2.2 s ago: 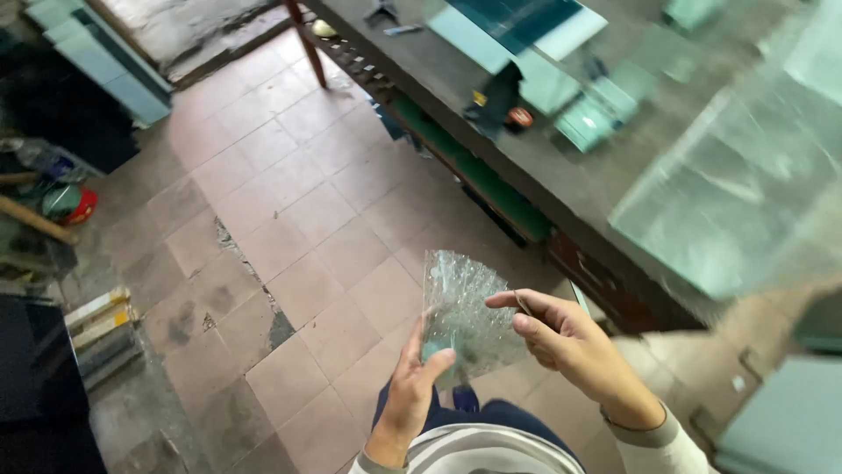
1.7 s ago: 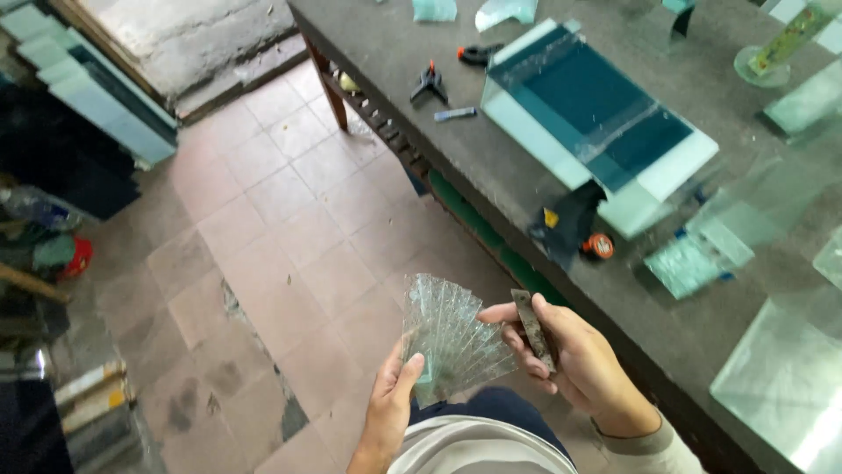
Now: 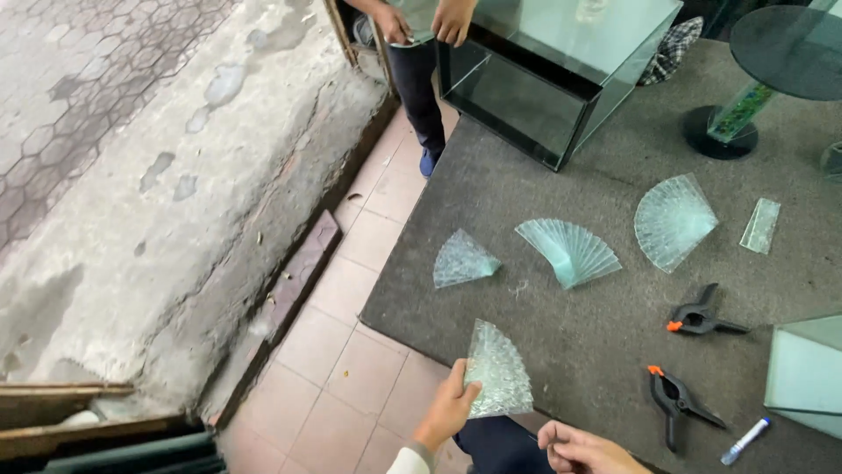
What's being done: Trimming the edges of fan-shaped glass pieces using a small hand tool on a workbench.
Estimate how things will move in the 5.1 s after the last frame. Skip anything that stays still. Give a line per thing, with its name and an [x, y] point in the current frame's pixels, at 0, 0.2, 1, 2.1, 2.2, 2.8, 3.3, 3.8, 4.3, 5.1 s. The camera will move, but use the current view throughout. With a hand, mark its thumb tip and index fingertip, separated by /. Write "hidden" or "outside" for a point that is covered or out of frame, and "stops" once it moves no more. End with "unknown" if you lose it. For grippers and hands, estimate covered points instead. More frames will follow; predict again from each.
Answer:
fan-shaped stack of glass strips: [496, 373] [516, 343] [518, 315] [517, 308] [517, 307] [519, 311] stops
flat metal cutter blade: [555, 444] [538, 401] [505, 317] [490, 332] stops
left hand: [478, 382]/[478, 376] [498, 338]/[500, 330] [491, 338]/[487, 311] [482, 314]/[484, 314] [482, 314]/[484, 313] [484, 322]/[486, 320] [484, 324]/[485, 325] stops
right hand: [551, 443]/[544, 446] [546, 390]/[545, 389] [507, 320]/[507, 316] [498, 326]/[495, 330] stops

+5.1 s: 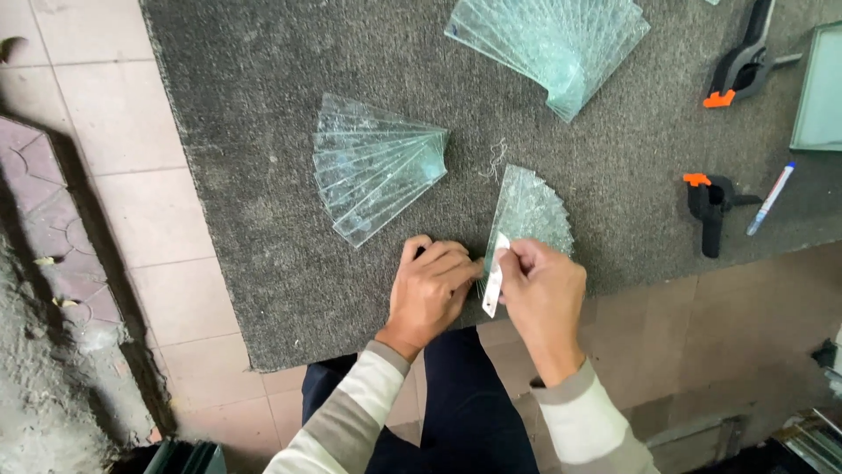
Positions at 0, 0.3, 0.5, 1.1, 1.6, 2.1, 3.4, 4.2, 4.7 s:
flat metal cutter blade: [495, 275] [496, 282] [494, 271] [497, 279] [500, 287] [499, 280] [499, 284] [564, 267] [556, 294]
left hand: [476, 265]/[483, 272] [480, 266]/[484, 274] [480, 266]/[483, 275] [484, 268]/[484, 277] [486, 269]/[487, 277] [485, 268]/[486, 275] [484, 265]/[486, 275] [488, 276]/[484, 275] [497, 268]/[482, 278]
right hand: [507, 260]/[501, 266] [508, 262]/[502, 269] [507, 258]/[503, 264] [507, 261]/[503, 267] [510, 262]/[506, 275] [505, 261]/[505, 273] [504, 264]/[506, 277] [576, 250]/[569, 257] [569, 282]/[563, 294]

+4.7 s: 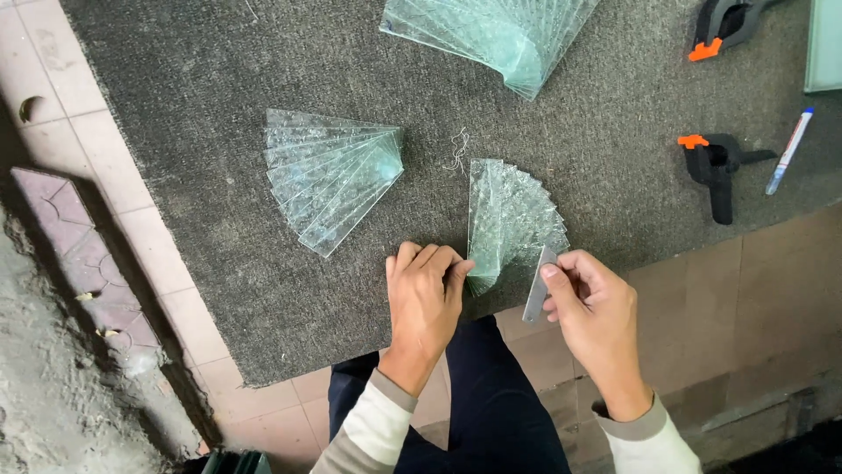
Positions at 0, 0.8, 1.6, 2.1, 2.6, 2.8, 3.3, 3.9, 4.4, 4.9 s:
flat metal cutter blade: [539, 284] [547, 286] [494, 244] [494, 223] [490, 227] [490, 218] [488, 215] [492, 200] [496, 182] [493, 190]
left hand: [474, 263]/[461, 275] [475, 267]/[464, 278] [457, 247]/[469, 221] [495, 282]/[468, 232] [494, 280]/[469, 231] [493, 281]/[468, 234] [495, 277]/[471, 228] [496, 277]/[474, 232] [498, 277]/[476, 233] [497, 276]/[480, 234]
right hand: [551, 270]/[547, 284] [548, 271]/[546, 292] [509, 220]/[504, 230] [513, 195]/[508, 204] [511, 201]/[504, 208] [509, 189]/[505, 198] [502, 182]/[501, 198] [505, 169]/[503, 182] [507, 151]/[506, 161] [505, 160]/[503, 176]

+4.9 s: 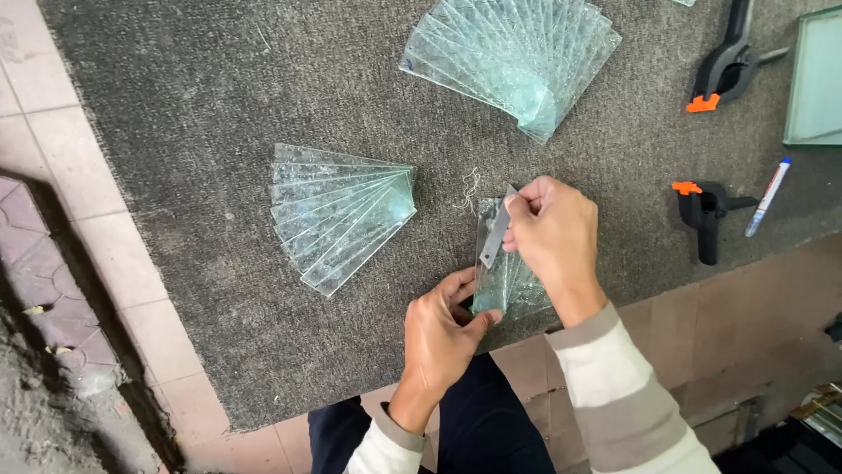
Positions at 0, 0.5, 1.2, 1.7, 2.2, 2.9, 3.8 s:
flat metal cutter blade: [497, 228] [521, 205] [506, 233] [503, 238] [503, 231] [512, 199] [585, 310]
left hand: [498, 314]/[481, 270] [499, 314]/[484, 270] [496, 315]/[482, 267] [496, 314]/[481, 266] [498, 315]/[480, 267] [494, 315]/[479, 268] [500, 230]/[474, 202]
right hand: [510, 199]/[508, 215] [535, 182]/[528, 184] [514, 203]/[513, 220] [516, 204]/[509, 219] [511, 200]/[509, 216] [525, 174]/[516, 184] [601, 283]/[591, 304]

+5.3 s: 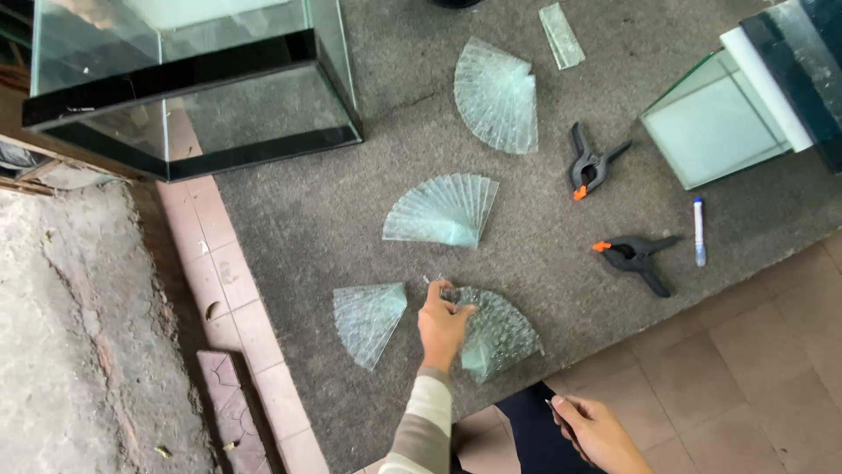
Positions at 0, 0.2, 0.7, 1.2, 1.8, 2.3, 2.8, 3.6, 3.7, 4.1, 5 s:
flat metal cutter blade: [563, 419] [594, 406] [513, 352] [479, 329] [472, 328] [459, 299] [479, 315] [475, 319] [479, 328] [473, 311] [469, 319]
left hand: [473, 307]/[453, 287] [459, 308]/[454, 301] [468, 346]/[465, 327] [511, 367]/[498, 343] [503, 368]/[490, 347] [504, 363]/[489, 338] [500, 363]/[483, 339] [498, 362]/[483, 342] [498, 360]/[483, 339] [499, 361]/[484, 339] [504, 364]/[489, 344]
right hand: [556, 394]/[560, 422] [587, 384]/[594, 406] [512, 338]/[522, 351] [475, 325]/[483, 332] [473, 323]/[476, 330] [465, 294]/[465, 300] [478, 313]/[483, 323] [476, 313]/[479, 324] [477, 318]/[481, 332] [475, 307]/[479, 313] [473, 310]/[474, 315]

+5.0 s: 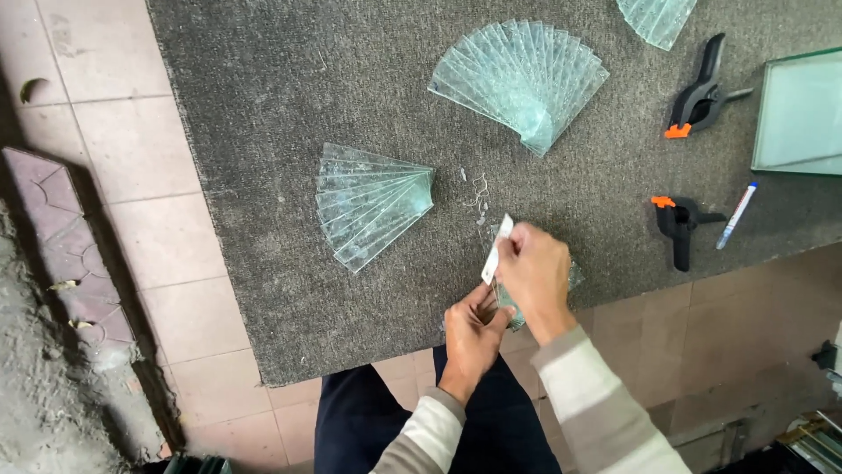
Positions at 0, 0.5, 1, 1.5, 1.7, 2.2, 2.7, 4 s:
fan-shaped stack of glass strips: [521, 280] [530, 273] [537, 275] [537, 274] [533, 273] [538, 272] [543, 272] [515, 252]
flat metal cutter blade: [497, 249] [602, 264] [593, 287] [568, 291] [556, 294] [557, 301] [552, 315] [562, 293]
left hand: [514, 309]/[495, 279] [517, 268]/[480, 241] [497, 232]/[492, 235] [511, 237]/[493, 234] [490, 225]/[494, 237] [500, 232]/[500, 238] [508, 240]/[504, 240] [492, 273]/[485, 264]
right hand: [507, 239]/[504, 246] [608, 258]/[600, 266] [600, 280]/[595, 291] [574, 286]/[568, 296] [563, 291]/[558, 302] [560, 289]/[555, 305] [556, 305]/[550, 317] [572, 289]/[564, 299]

